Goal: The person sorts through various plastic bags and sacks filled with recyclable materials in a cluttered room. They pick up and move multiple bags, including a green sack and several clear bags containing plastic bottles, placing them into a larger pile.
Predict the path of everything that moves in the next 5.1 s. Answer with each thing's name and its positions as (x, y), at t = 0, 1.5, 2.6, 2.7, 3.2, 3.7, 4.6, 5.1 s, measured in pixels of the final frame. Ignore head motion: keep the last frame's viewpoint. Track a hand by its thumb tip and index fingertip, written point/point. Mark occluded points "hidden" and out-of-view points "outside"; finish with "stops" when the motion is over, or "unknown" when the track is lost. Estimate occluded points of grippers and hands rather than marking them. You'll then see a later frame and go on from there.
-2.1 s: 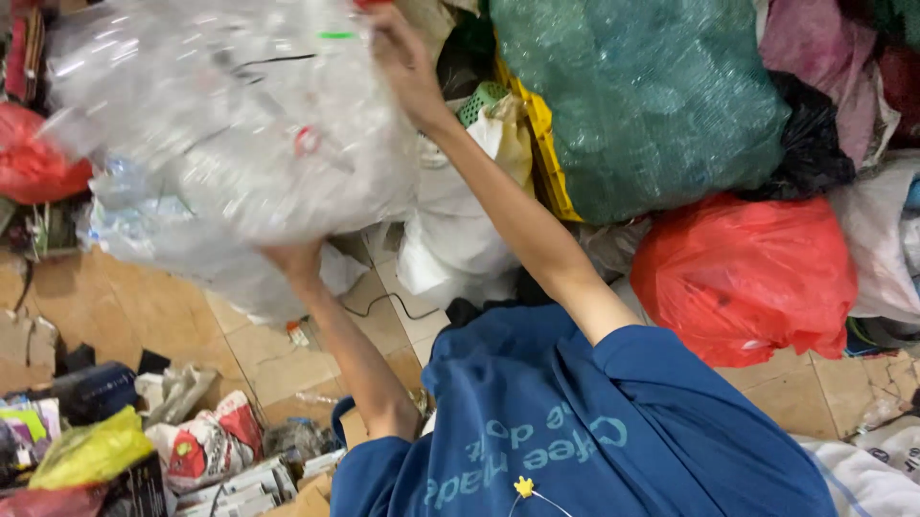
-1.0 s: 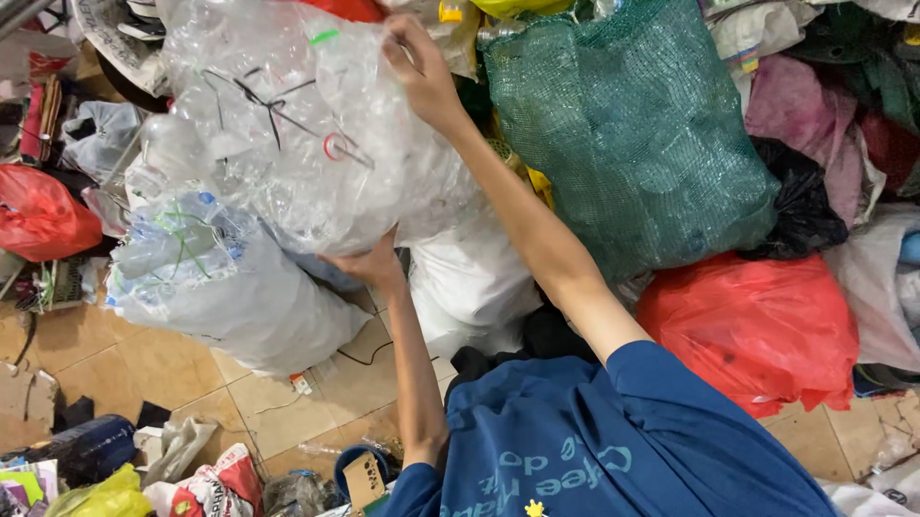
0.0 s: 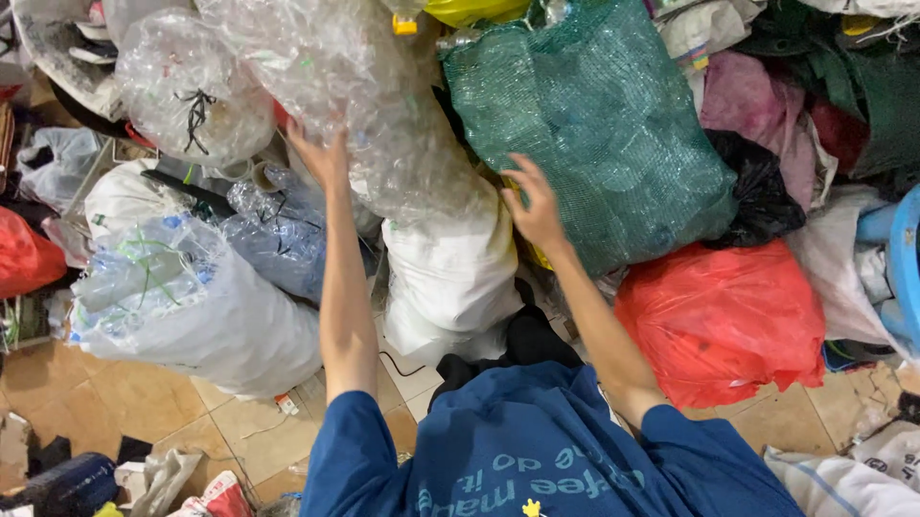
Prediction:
large clear bag of plastic bottles: (352, 89) (406, 153) stops
green mesh sack of bottles: (589, 132) (601, 138) (572, 232) (538, 257) (375, 340) (359, 396) (386, 399) (342, 425)
left hand: (346, 125)/(290, 117) (555, 88)/(519, 75) (680, 196)/(640, 205) (685, 247)/(632, 246) (476, 353)/(468, 368) (437, 438)/(433, 467) (324, 406)/(319, 398) (277, 494)/(270, 493)
right hand: (503, 190)/(501, 171) (557, 216)/(552, 207) (619, 211)/(721, 137) (604, 222)/(702, 157) (462, 338)/(452, 310) (431, 434)/(407, 396) (439, 429)/(457, 408) (409, 420)/(433, 404)

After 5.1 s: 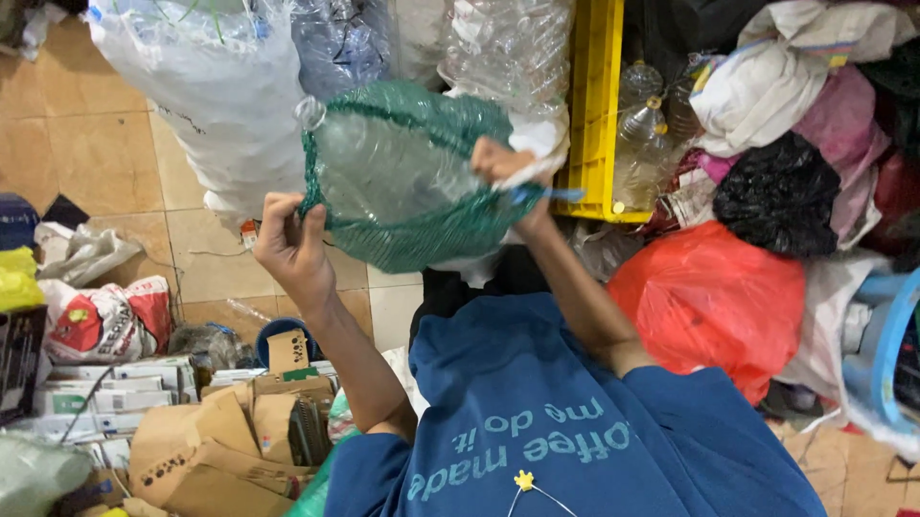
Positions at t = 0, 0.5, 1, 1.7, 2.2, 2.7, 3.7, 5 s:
green mesh sack of bottles: (410, 175) (473, 154) (490, 168) (480, 167) (417, 116) (325, 97) outside outside
left hand: (325, 202)/(315, 200) (443, 162)/(438, 157) (486, 182)/(476, 182) (518, 262)/(509, 253) (333, 225)/(338, 202) (300, 189)/(242, 125) outside outside
right hand: (505, 175)/(510, 194) (562, 126)/(565, 133) (501, 249)/(527, 204) (499, 211)/(494, 188) (432, 164)/(442, 156) (414, 134)/(423, 123) outside outside

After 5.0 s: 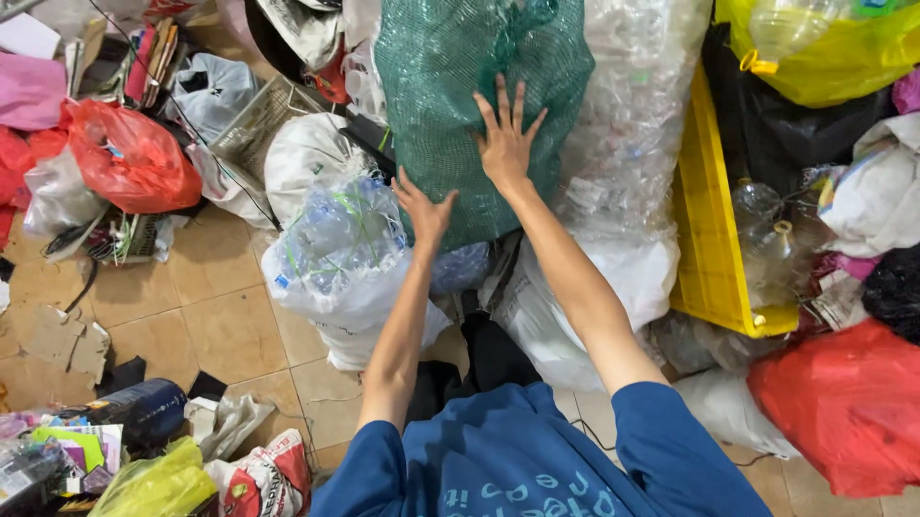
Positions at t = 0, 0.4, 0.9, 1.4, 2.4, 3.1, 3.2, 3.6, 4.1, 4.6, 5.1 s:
left hand: (454, 190)/(401, 166) (481, 207)/(427, 159) (480, 202)/(427, 153) (478, 201)/(425, 153) (471, 245)/(445, 219) (380, 381)/(343, 369) (381, 397)/(350, 381) (415, 425)/(400, 403) (568, 462)/(576, 439) outside outside
right hand: (472, 130)/(474, 92) (475, 136)/(486, 102) (473, 129)/(486, 97) (472, 127)/(486, 95) (483, 234)/(505, 200) (418, 344)/(419, 316) (425, 362)/(427, 336) (499, 411)/(519, 388) (601, 475)/(637, 471) outside outside

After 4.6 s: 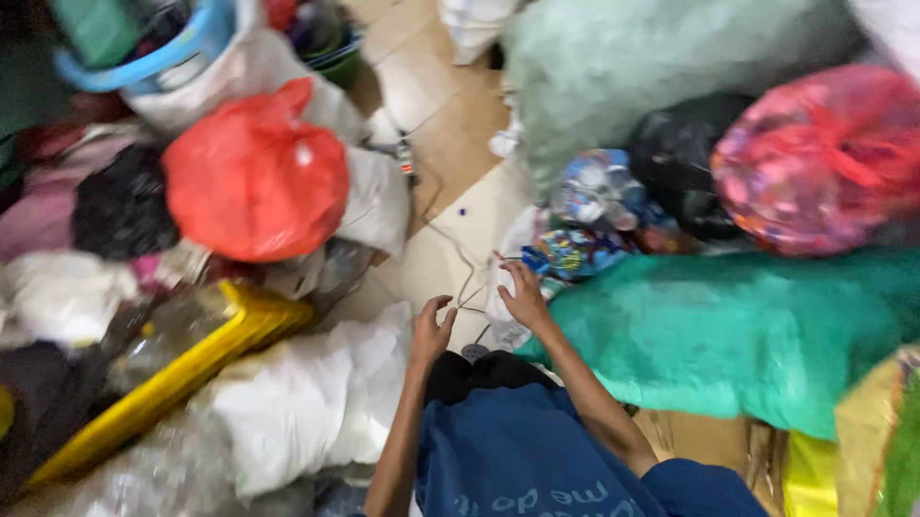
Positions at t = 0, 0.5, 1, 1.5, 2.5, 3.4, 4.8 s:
translucent red bag of colorful caps: (822, 158) (822, 158) (822, 158) (822, 158) (822, 158) (895, 70) (917, 47)
left hand: (455, 310)/(448, 297) (486, 270)/(484, 256) (475, 248)/(478, 243) (511, 248)/(518, 245) (566, 251)/(576, 247) (748, 147)/(769, 140) (778, 101)/(797, 90)
right hand: (501, 289)/(505, 268) (582, 283)/(592, 267) (528, 277)/(545, 265) (503, 317)/(523, 317) (570, 297)/(599, 301) (608, 233)/(640, 245) (780, 123)/(829, 133)

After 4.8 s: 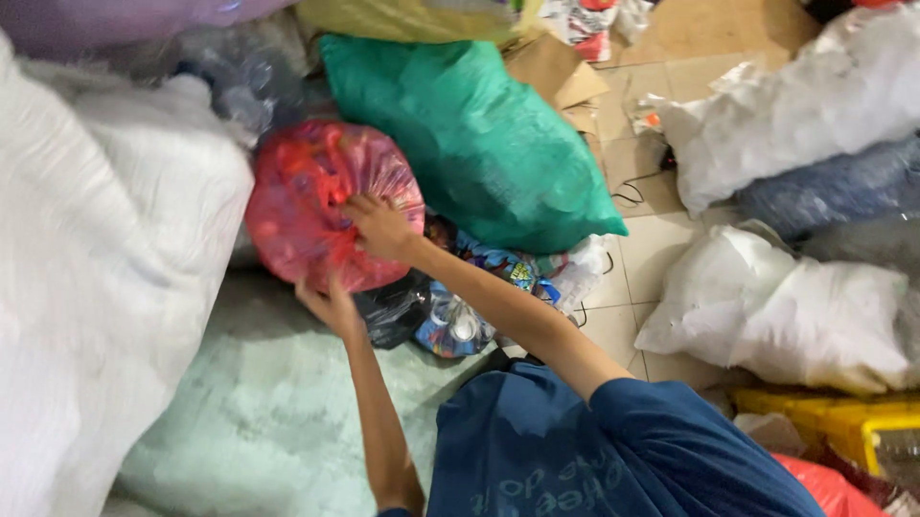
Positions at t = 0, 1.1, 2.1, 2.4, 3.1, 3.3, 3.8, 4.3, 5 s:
translucent red bag of colorful caps: (333, 205) (402, 198) (779, 378) (884, 440) outside outside outside outside outside
left hand: (337, 269)/(314, 268) (354, 287)/(383, 249) (704, 360)/(726, 371) (811, 410)/(820, 418) outside outside outside outside outside
right hand: (359, 249)/(340, 213) (391, 296)/(393, 284) (764, 376)/(783, 385) (896, 435)/(917, 450) outside outside outside outside outside

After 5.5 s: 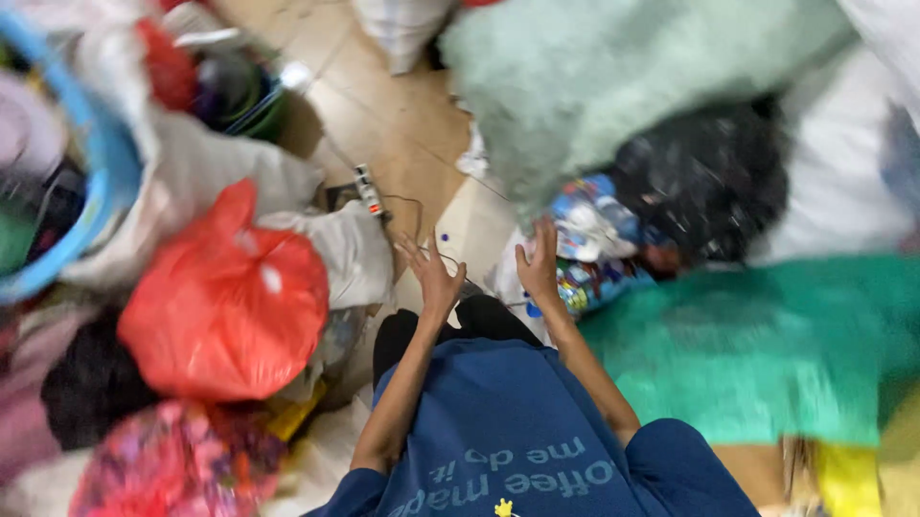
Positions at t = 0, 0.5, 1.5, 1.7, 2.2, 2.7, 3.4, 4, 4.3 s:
knotted black plastic bag: (701, 184) (701, 184) (701, 184) (701, 184) (716, 180) (707, 170) (670, 257) (434, 356) (381, 376)
left hand: (464, 266)/(427, 227) (546, 253)/(551, 201) (636, 171)/(669, 110) (664, 164)/(710, 106) (690, 148)/(750, 107) (657, 125)/(643, 121) (606, 204)/(639, 221) (472, 272)/(463, 296) (433, 333)/(424, 344)
right hand: (518, 247)/(532, 219) (616, 291)/(651, 283) (663, 205)/(708, 199) (686, 198)/(734, 191) (716, 187)/(732, 209) (733, 152)/(741, 156) (712, 234)/(716, 246) (415, 371)/(407, 401) (344, 405)/(335, 428)

